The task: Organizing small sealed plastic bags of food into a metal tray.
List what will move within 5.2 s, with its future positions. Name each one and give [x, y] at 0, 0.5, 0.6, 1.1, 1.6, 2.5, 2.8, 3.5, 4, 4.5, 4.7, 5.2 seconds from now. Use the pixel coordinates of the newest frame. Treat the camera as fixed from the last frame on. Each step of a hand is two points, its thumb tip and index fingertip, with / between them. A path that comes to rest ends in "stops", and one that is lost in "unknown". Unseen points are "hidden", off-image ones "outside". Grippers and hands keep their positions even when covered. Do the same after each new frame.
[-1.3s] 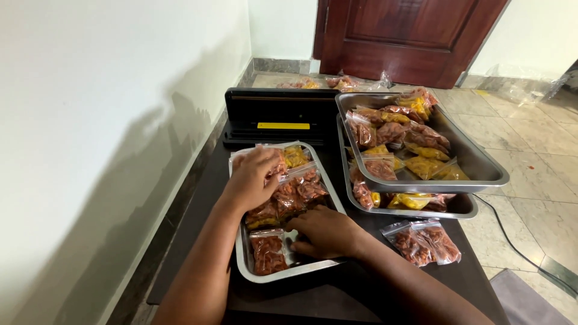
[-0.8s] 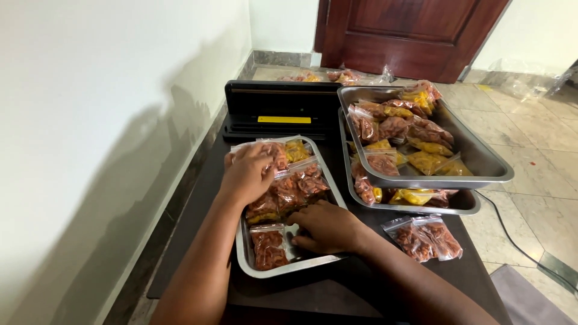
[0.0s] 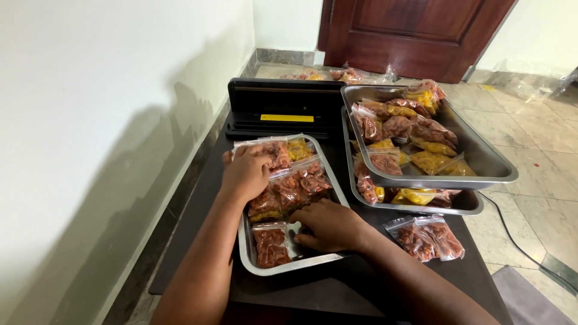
small zip bag of red meat: [271, 246] [271, 246] [271, 246] [271, 246] [269, 247] [278, 196] [295, 164] [291, 177] [291, 177] [286, 162] [289, 161] [295, 162]
left hand: [266, 167]/[270, 169] [269, 166]/[270, 149] [272, 166]/[273, 145] [274, 173]/[275, 162] [276, 173]/[278, 161] [278, 158]/[296, 178] [293, 178]/[290, 164] [291, 183]/[286, 187] [296, 184]/[291, 195] [282, 172]/[282, 172] [290, 176]/[288, 170] [287, 181]/[287, 151]
right hand: [295, 240]/[300, 226] [294, 240]/[299, 227] [294, 240]/[299, 228] [291, 247]/[282, 226] [281, 251]/[258, 240] [292, 190]/[269, 185] [313, 165]/[297, 161] [307, 174]/[312, 151] [297, 183]/[306, 151] [297, 179]/[312, 150] [298, 176]/[310, 153] [301, 174]/[307, 157]

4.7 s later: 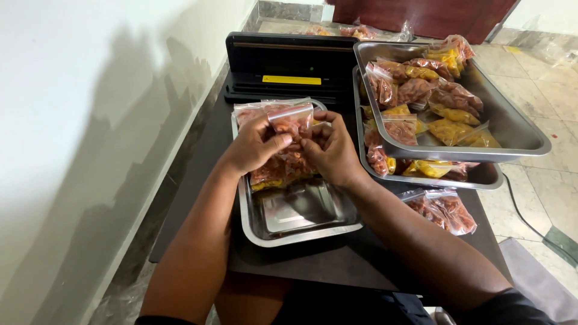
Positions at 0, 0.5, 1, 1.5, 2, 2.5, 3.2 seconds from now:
small zip bag of red meat: [292, 125] [298, 125] [287, 135] [289, 136] [289, 147] [298, 153] [300, 87]
left hand: [293, 141]/[290, 133] [288, 146]/[289, 112] [288, 135]/[278, 103] [286, 133]/[283, 107] [289, 138]/[291, 111] [295, 153]/[298, 122] [241, 115]/[227, 116]
right hand: [301, 141]/[315, 116] [305, 139]/[312, 120] [306, 138]/[316, 110] [308, 140]/[315, 117] [298, 149]/[305, 122] [299, 146]/[300, 137] [309, 92]/[310, 91]

